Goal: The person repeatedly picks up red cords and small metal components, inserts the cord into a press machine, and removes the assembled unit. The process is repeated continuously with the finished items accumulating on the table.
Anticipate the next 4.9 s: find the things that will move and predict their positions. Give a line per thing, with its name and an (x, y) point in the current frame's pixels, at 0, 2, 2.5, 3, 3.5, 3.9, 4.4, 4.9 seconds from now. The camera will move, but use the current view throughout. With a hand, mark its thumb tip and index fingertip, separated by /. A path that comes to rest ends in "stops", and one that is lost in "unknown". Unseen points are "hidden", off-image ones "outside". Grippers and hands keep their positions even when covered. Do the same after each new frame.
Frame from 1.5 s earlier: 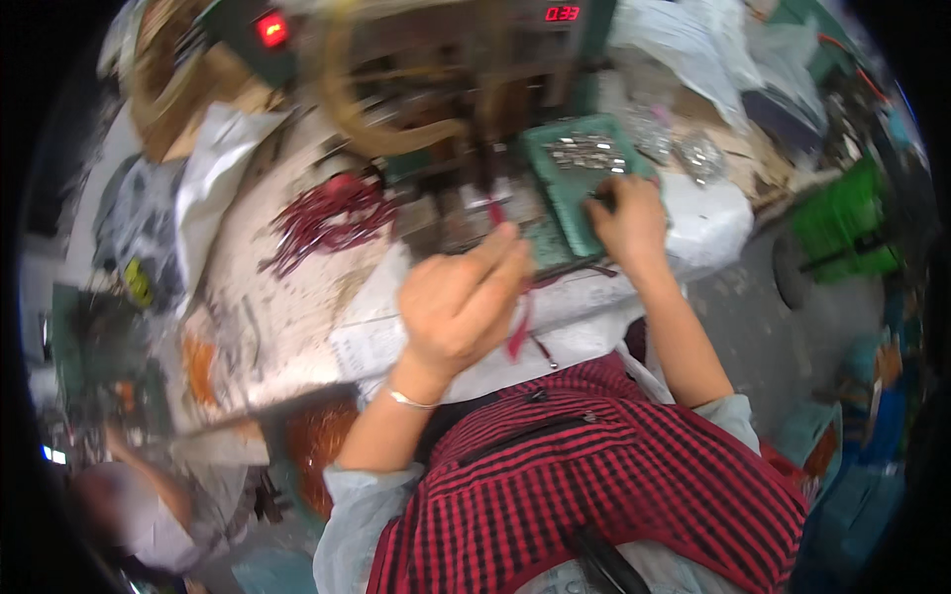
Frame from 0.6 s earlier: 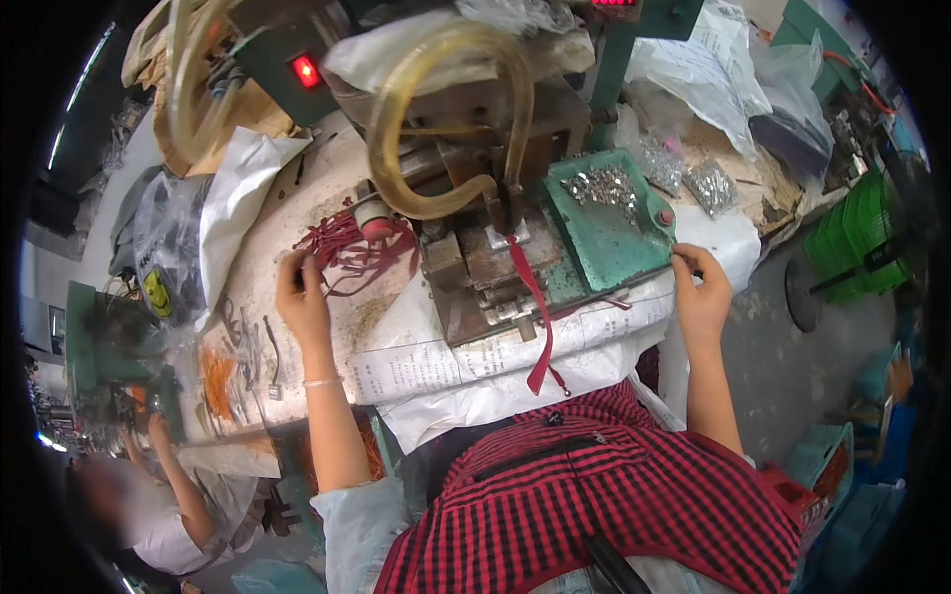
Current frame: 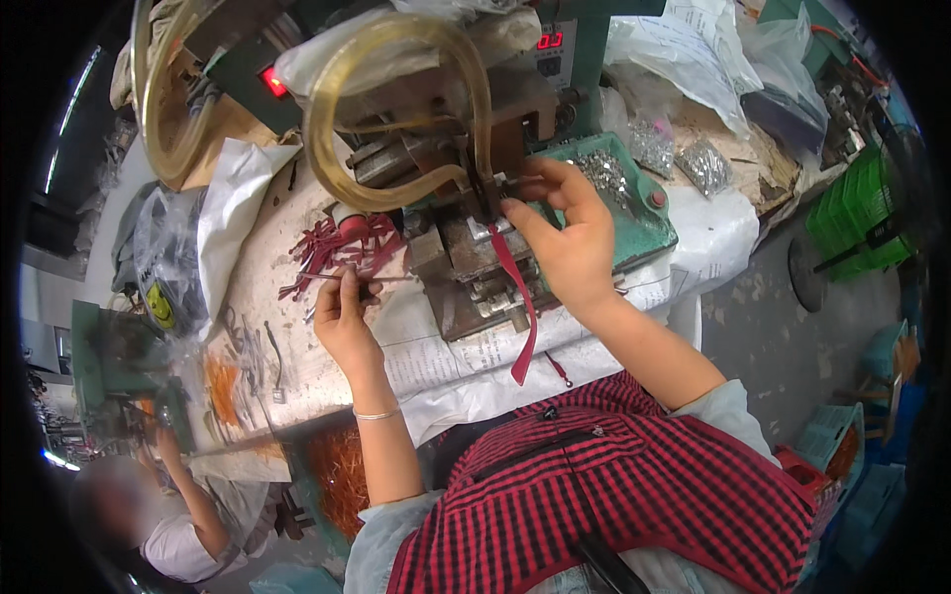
red cord: (354, 278) (530, 303) (530, 303) hidden hidden hidden hidden hidden
red cord: hidden (329, 271) (338, 283) (529, 305) stops
red cord: hidden hidden hidden hidden hidden hidden (306, 295) (359, 295)
small metal component: hidden hidden hidden hidden hidden (618, 192) (671, 236) hidden
left hand: (341, 272)/(346, 267) (351, 288)/(340, 270) (339, 281)/(350, 281) (517, 293)/(522, 288) (524, 290)/(528, 275) (299, 303)/(295, 297) (323, 318)/(314, 314) (366, 290)/(367, 284)
right hand: (510, 203)/(524, 161) (664, 244)/(663, 232) (509, 206)/(525, 160) (540, 209)/(544, 135) (601, 216)/(604, 204) (621, 199)/(618, 186) (670, 247)/(668, 236) (506, 211)/(518, 165)

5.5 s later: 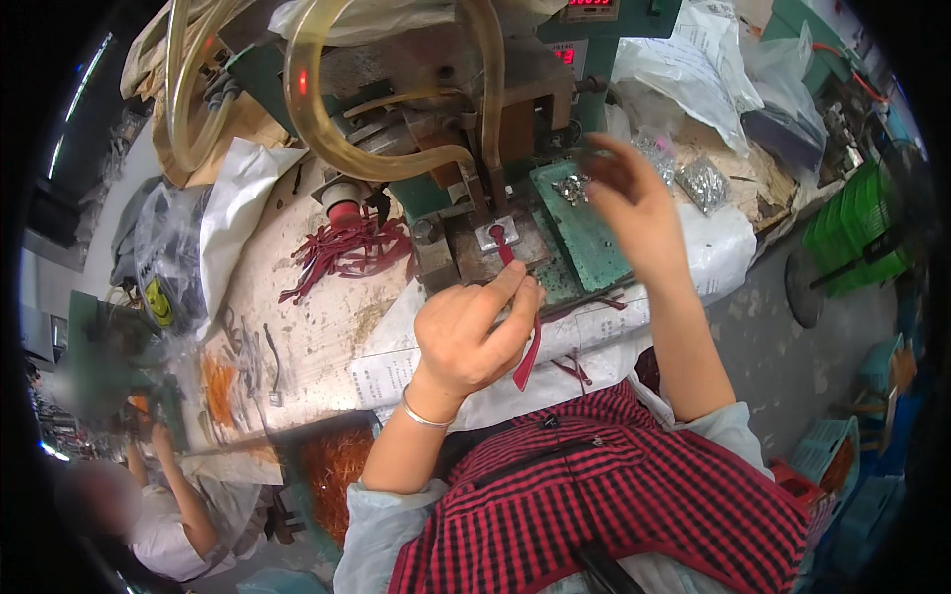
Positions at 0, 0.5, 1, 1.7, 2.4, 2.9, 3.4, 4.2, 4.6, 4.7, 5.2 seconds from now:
red cord: hidden hidden hidden (306, 255) (518, 317) (534, 305) (532, 309) (532, 309) (532, 309) (532, 309) hidden
red cord: hidden hidden hidden hidden hidden hidden hidden (318, 267) (336, 293) (365, 300) (536, 301)
small metal component: hidden hidden hidden hidden hidden (617, 224) (599, 240) (558, 222) hidden hidden hidden
left hand: (530, 294)/(532, 285) (531, 317)/(535, 298) (377, 257)/(378, 248) (314, 261)/(314, 258) (511, 312)/(522, 300) (531, 294)/(539, 286) (373, 350)/(358, 337) (333, 278)/(327, 275) (362, 275)/(356, 268) (394, 287)/(381, 282) (533, 291)/(533, 290)
right hand: (593, 191)/(598, 139) (613, 241)/(620, 235) (618, 223)/(608, 209) (541, 210)/(541, 186) (587, 205)/(579, 167) (628, 232)/(626, 217) (608, 246)/(611, 235) (577, 232)/(574, 216) (508, 222)/(529, 178) (506, 230)/(529, 176) (638, 197)/(645, 178)

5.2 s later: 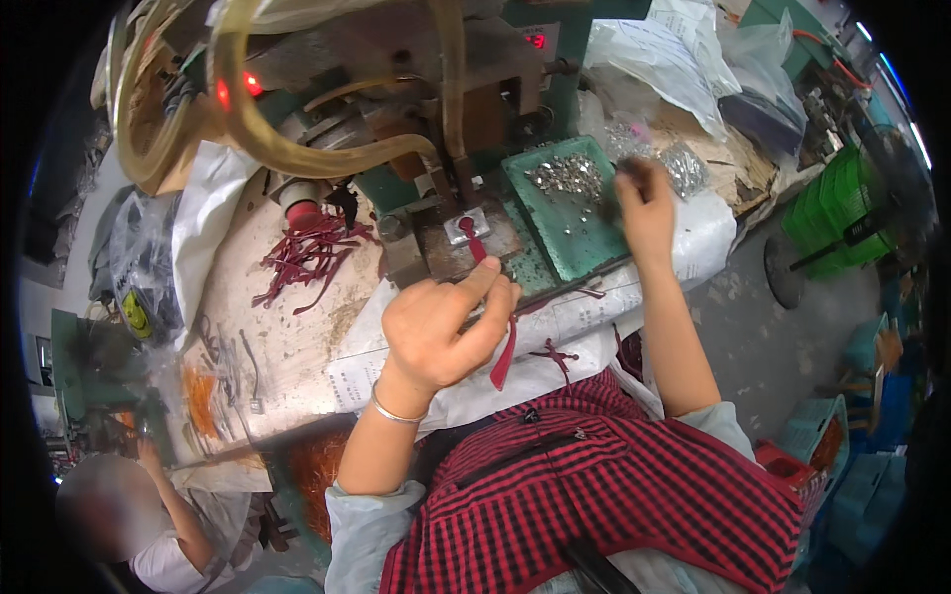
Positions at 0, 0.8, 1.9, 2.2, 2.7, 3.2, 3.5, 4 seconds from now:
red cord: hidden hidden (302, 304) (492, 305) (501, 305) stops
left hand: (502, 286)/(502, 286) (307, 283)/(303, 278) (321, 289)/(315, 282) (488, 294)/(490, 290) (499, 288)/(500, 281) (354, 267)/(348, 260) (360, 265)/(357, 266) (338, 274)/(339, 273)
right hand: (608, 183)/(615, 163) (577, 185)/(574, 177) (473, 221)/(489, 169) (528, 225)/(519, 149) (590, 228)/(594, 217) (595, 208)/(595, 195) (622, 221)/(620, 212) (494, 210)/(497, 178)

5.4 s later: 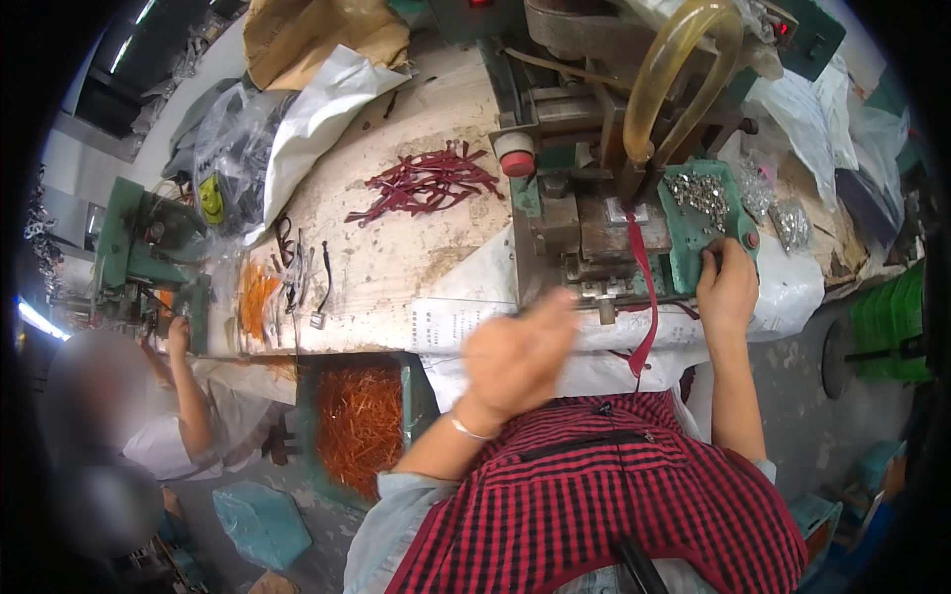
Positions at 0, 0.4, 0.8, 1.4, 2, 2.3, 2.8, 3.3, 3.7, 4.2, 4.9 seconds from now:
red cord: hidden hidden (395, 182) (417, 201) (647, 291) (638, 299) (644, 295) (644, 295) (644, 295) hidden hidden
red cord: hidden hidden hidden hidden hidden hidden hidden (365, 177) (444, 219) (642, 289) (646, 292)
small metal component: hidden (709, 232) (712, 265) hidden hidden hidden hidden hidden hidden hidden hidden
small metal component: hidden hidden hidden hidden hidden hidden (693, 217) (706, 238) hidden hidden hidden
left hand: (546, 319)/(554, 297) (434, 185)/(440, 174) (398, 186)/(395, 182) (440, 169)/(440, 158) (639, 282)/(645, 280) (631, 299)/(644, 284) (390, 194)/(391, 187) (358, 176)/(354, 166) (435, 209)/(445, 217) (634, 273)/(641, 272) (531, 314)/(533, 297)
right hand: (709, 255)/(711, 249) (718, 244)/(717, 238) (721, 272)/(718, 258) (622, 205)/(654, 156) (721, 224)/(726, 205) (692, 249)/(698, 245) (698, 226)/(698, 218) (710, 253)/(712, 235) (634, 202)/(658, 164) (690, 199)/(708, 150) (700, 240)/(705, 235)

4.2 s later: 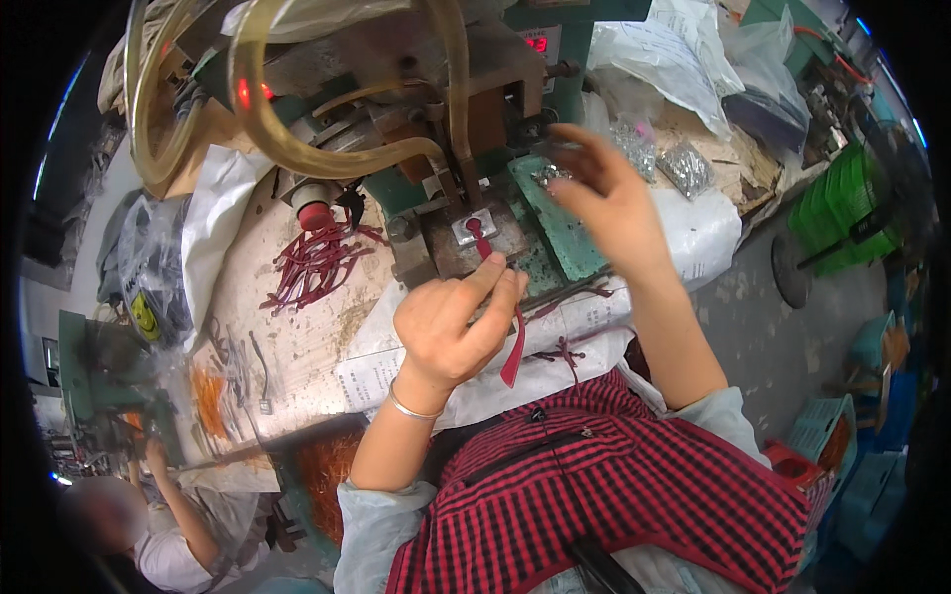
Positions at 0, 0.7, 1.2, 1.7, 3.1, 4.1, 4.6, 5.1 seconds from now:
red cord: hidden hidden hidden (301, 292) (517, 309) (517, 309) (517, 309) hidden
red cord: hidden hidden hidden hidden hidden (313, 267) (327, 300) (515, 297)
left hand: (512, 281)/(513, 279) (428, 348)/(420, 334) (286, 309)/(288, 300) (323, 292)/(301, 267) (481, 358)/(484, 348) (323, 272)/(328, 270) (328, 304)/(326, 292) (521, 284)/(524, 278)
right hand: (555, 189)/(563, 134) (594, 221)/(598, 214) (614, 219)/(609, 208) (523, 208)/(521, 187) (592, 222)/(596, 214) (558, 215)/(551, 197) (482, 229)/(497, 156) (620, 189)/(619, 157)

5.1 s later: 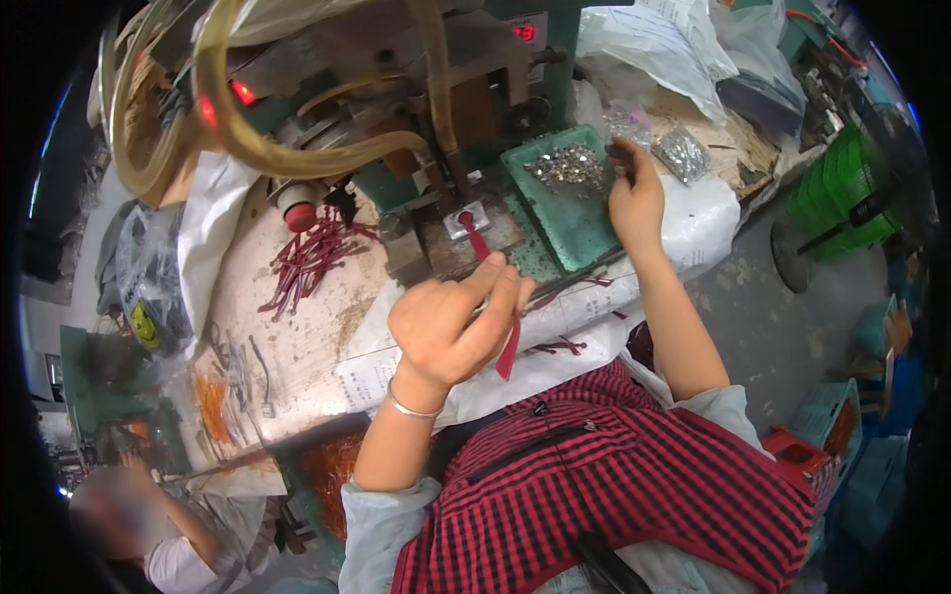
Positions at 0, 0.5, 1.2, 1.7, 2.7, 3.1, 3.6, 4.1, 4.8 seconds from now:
red cord: hidden hidden hidden (277, 277) (501, 298) (509, 297) (509, 297) (509, 297) hidden
red cord: hidden hidden hidden hidden hidden hidden (288, 257) (317, 286) (516, 317)
small metal component: hidden hidden hidden hidden (580, 218) (591, 215) (624, 218) hidden hidden
left hand: (513, 280)/(515, 274) (441, 340)/(434, 328) (325, 268)/(320, 260) (286, 278)/(283, 270) (487, 268)/(516, 284) (318, 286)/(316, 284) (292, 264)/(286, 255) (318, 279)/(331, 287) (521, 290)/(516, 288)
right hand: (612, 178)/(608, 146) (585, 205)/(588, 199) (629, 225)/(629, 212) (482, 205)/(494, 160) (591, 227)/(600, 218) (601, 212)/(604, 207) (629, 227)/(627, 214) (486, 208)/(503, 164) (623, 171)/(636, 131)

